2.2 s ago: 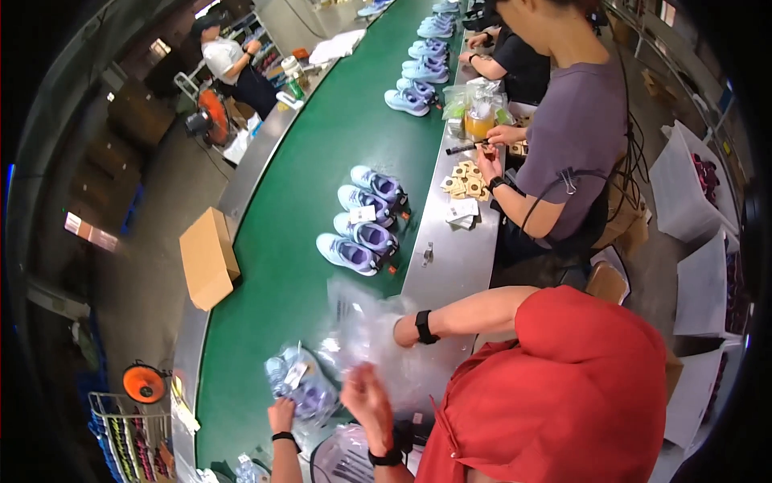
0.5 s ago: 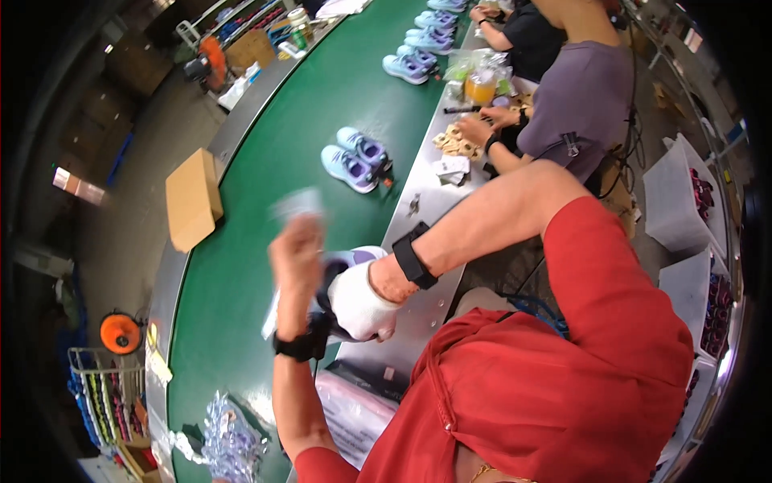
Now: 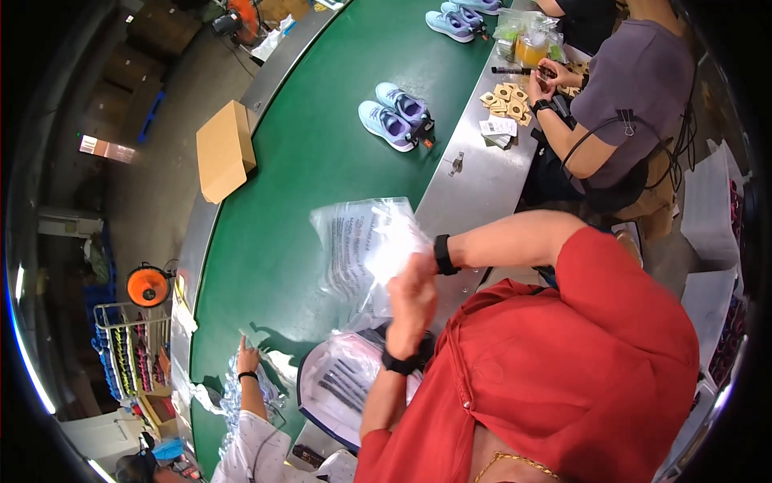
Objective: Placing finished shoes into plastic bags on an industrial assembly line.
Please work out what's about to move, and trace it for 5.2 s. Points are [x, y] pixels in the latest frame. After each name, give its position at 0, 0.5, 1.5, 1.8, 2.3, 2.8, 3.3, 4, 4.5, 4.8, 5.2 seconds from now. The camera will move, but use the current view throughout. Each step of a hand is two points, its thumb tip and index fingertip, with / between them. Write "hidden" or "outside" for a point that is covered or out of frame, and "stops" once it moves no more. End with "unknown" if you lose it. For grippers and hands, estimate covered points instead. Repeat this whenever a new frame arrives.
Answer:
pair of light blue sneakers: [376, 256] [367, 216] [260, 349] [260, 349] [260, 349] [260, 349] [260, 349] hidden hidden hidden hidden
pair of light blue sneakers: [396, 116] [396, 116] [396, 116] [396, 116] [396, 116] [395, 113] [376, 116] [405, 233] [414, 224] [402, 205] [359, 203]
clear plastic bag: [365, 251] [364, 226] [260, 346] [260, 346] [260, 346] [260, 346] [260, 346] hidden hidden hidden hidden
clear plastic bag: hidden hidden [378, 253] [378, 230] [387, 232] [374, 270] [371, 276] [359, 212] [403, 229] [387, 224] [358, 205]
left hand: [416, 259]/[417, 258] [394, 221]/[393, 230] [328, 234]/[338, 235] [352, 225]/[364, 231] [395, 237]/[399, 249] [340, 202]/[346, 214] [319, 225]/[326, 234] [372, 168]/[374, 180] [433, 248]/[435, 245] [380, 237]/[384, 242] [392, 185]/[389, 197]
right hand: [392, 268]/[385, 262] [375, 254]/[376, 256] [419, 209]/[427, 213] [415, 222]/[407, 199] [402, 259]/[395, 253] [403, 164]/[402, 143] [399, 136]/[407, 145] [450, 293]/[441, 282] [413, 263]/[408, 256] [424, 254]/[413, 249] [373, 236]/[366, 235]

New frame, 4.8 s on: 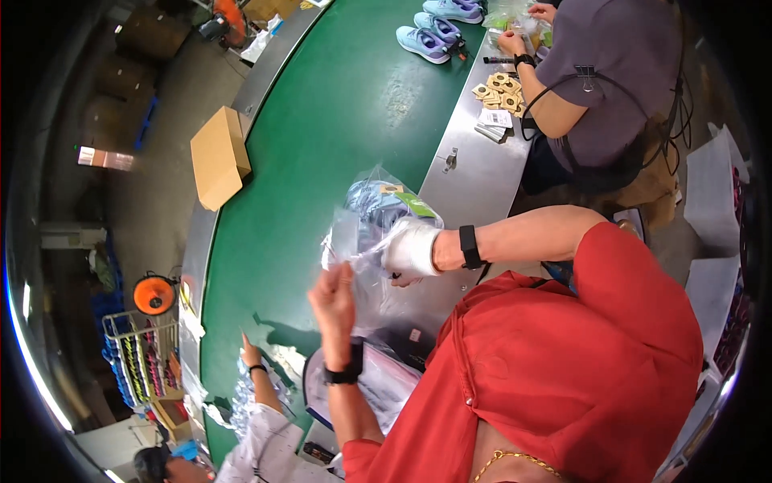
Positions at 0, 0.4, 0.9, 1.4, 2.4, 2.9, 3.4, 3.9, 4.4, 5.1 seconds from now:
pair of light blue sneakers: [384, 217] [343, 214] [257, 373] [257, 373] [257, 373] [257, 373] [257, 373] [257, 373] hidden hidden
pair of light blue sneakers: [429, 37] [429, 37] [429, 37] [429, 37] [429, 37] [406, 62] [376, 107] [330, 196] [356, 297] [388, 261]
clear plastic bag: [374, 232] [343, 214] [258, 373] [258, 373] [258, 373] [258, 373] [258, 373] [258, 373] hidden hidden
clear plastic bag: hidden hidden [347, 238] [373, 231] [352, 208] [352, 202] [346, 212] [324, 284] [295, 316] [371, 268]
left hand: [356, 265]/[362, 269] [362, 214]/[361, 226] [318, 230]/[323, 229] [315, 256]/[319, 258] [326, 249]/[331, 251] [319, 231]/[324, 238] [313, 243]/[319, 249] [294, 309]/[300, 313] [326, 268]/[332, 269] [373, 278]/[369, 281]
right hand: [407, 270]/[397, 265] [357, 253]/[349, 252] [365, 236]/[376, 246] [394, 180]/[398, 171] [359, 246]/[357, 245] [419, 88]/[424, 69] [398, 151]/[406, 141] [371, 202]/[382, 187] [407, 279]/[420, 263] [396, 291]/[397, 287]

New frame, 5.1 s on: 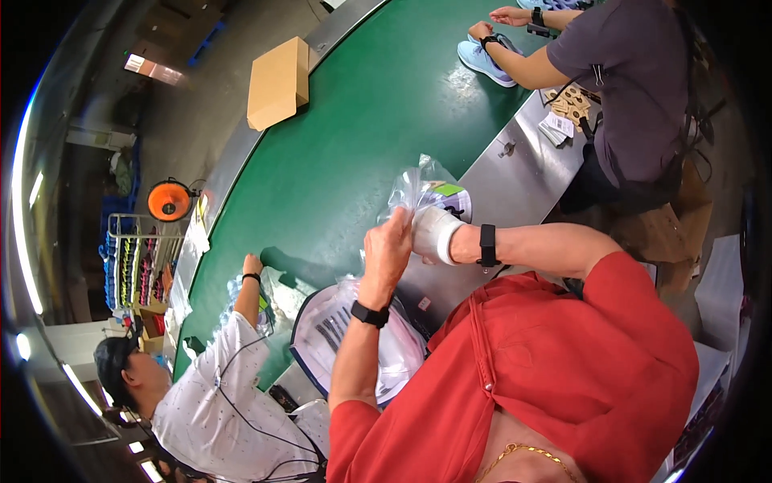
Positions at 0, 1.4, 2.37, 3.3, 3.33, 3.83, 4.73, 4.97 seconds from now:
pair of light blue sneakers: [434, 205] [418, 203] [278, 241] [278, 241] [278, 241] [278, 241] hidden hidden
pair of light blue sneakers: [489, 59] [489, 59] [489, 59] [489, 59] [489, 59] [489, 59] [432, 141] [430, 193]
clear plastic bag: [422, 199] [421, 197] [278, 241] [278, 241] [278, 241] [278, 241] hidden hidden
clear plastic bag: hidden hidden [379, 205] [407, 193] [402, 203] [404, 180] [396, 219] [385, 181]
left hand: [411, 222]/[407, 224] [451, 228]/[445, 231] [345, 198]/[353, 201] [419, 217]/[418, 225] [403, 211]/[403, 217] [382, 169]/[380, 178] [339, 187]/[340, 191] [416, 193]/[416, 193]
right hand: [425, 247]/[426, 244] [409, 223]/[407, 231] [393, 216]/[407, 224] [420, 231]/[411, 224] [418, 234]/[411, 226] [469, 108]/[472, 93] [477, 129]/[465, 148] [444, 241]/[454, 222]

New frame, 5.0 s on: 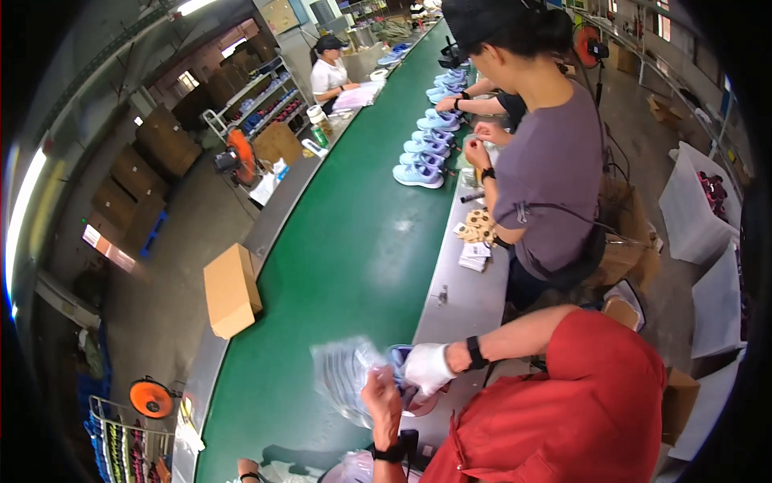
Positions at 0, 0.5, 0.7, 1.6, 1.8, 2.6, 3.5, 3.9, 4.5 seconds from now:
pair of light blue sneakers: [388, 374] [388, 380] [395, 386] [355, 373] [322, 385] outside stops
clear plastic bag: [350, 377] [365, 374] [386, 377] [343, 373] [307, 382] outside stops
clear plastic bag: hidden hidden hidden hidden hidden [352, 396] [375, 380] [393, 376] [359, 373]
left hand: [380, 372]/[380, 372] [415, 382]/[408, 388] [376, 405]/[374, 409] [384, 355]/[384, 367] [349, 366]/[347, 372] [288, 408]/[296, 409] [369, 391]/[377, 388] [454, 417]/[454, 428] [329, 367]/[332, 371]
right hand: [418, 401]/[420, 383] [427, 424]/[421, 415] [412, 423]/[417, 409] [370, 389]/[368, 393] [337, 398]/[336, 400] [426, 312]/[434, 308] [399, 393]/[396, 390] [378, 357]/[373, 352] [403, 312]/[401, 297]

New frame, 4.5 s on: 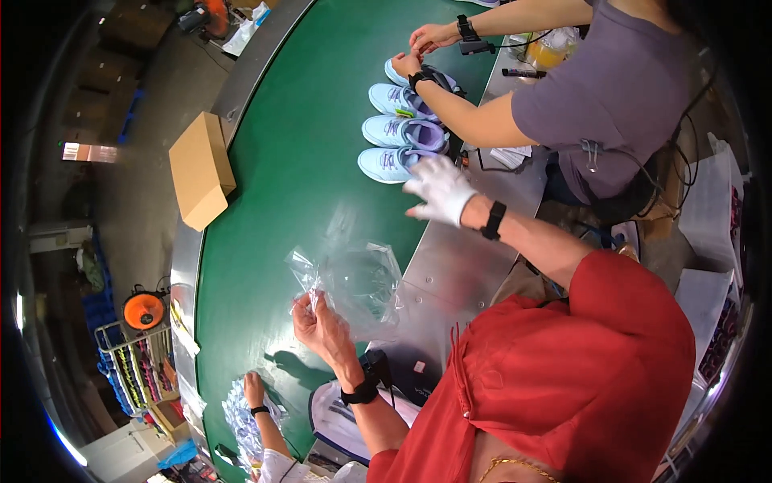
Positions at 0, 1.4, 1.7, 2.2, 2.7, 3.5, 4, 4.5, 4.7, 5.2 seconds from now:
pair of light blue sneakers: [402, 149] [407, 374] [385, 404] [396, 305] [296, 288] [258, 411] [258, 411] [258, 411] [258, 411] hidden
pair of light blue sneakers: [408, 92] [408, 92] [408, 92] [408, 92] [408, 92] [408, 92] [408, 92] [408, 92] [386, 139] [360, 168]
clear plastic bag: [352, 284] [345, 340] [364, 369] [374, 284] [295, 287] [258, 411] [258, 411] [258, 411] [258, 411] hidden
clear plastic bag: hidden hidden hidden hidden hidden [413, 212] [404, 204] [361, 282] [364, 272] [364, 273]
left hand: [317, 293]/[320, 297] [376, 322]/[378, 324] [403, 310]/[401, 311] [395, 315]/[392, 314] [327, 319]/[332, 323] [339, 336]/[344, 331] [406, 350]/[403, 337] [323, 284]/[318, 269] [337, 281]/[335, 262] [317, 281]/[315, 280]
right hand: [414, 210]/[414, 188] [439, 362]/[440, 339] [443, 376]/[433, 366] [394, 327]/[387, 318] [335, 310]/[338, 306] [417, 263]/[411, 254] [395, 287]/[376, 277] [394, 255]/[386, 240] [416, 191]/[416, 166] [395, 177]/[398, 180]

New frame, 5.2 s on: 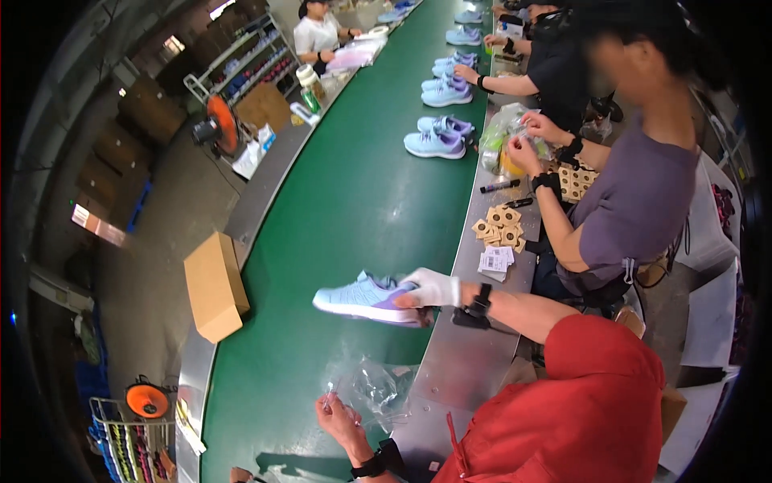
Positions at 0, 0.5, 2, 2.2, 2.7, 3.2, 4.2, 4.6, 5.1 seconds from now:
pair of light blue sneakers: [368, 299] [412, 403] [330, 385] [319, 367] outside stops
clear plastic bag: [374, 389] [366, 377] [342, 385] [332, 368] outside stops
bunch of clear plastic bags: hidden hidden hidden hidden hidden outside outside outside [383, 369]
left hand: [333, 396]/[332, 395] [398, 400]/[396, 401] [416, 400]/[414, 402] [393, 401]/[382, 398] outside [419, 478]/[405, 479] outside outside/[345, 477] [424, 390]/[427, 388]
right hand: [398, 306]/[401, 307] [429, 424]/[440, 408] [357, 426]/[358, 406] [338, 406]/[341, 384] [444, 408]/[446, 402] [450, 437]/[452, 430] outside [372, 471]/[375, 460] [414, 388]/[407, 382]

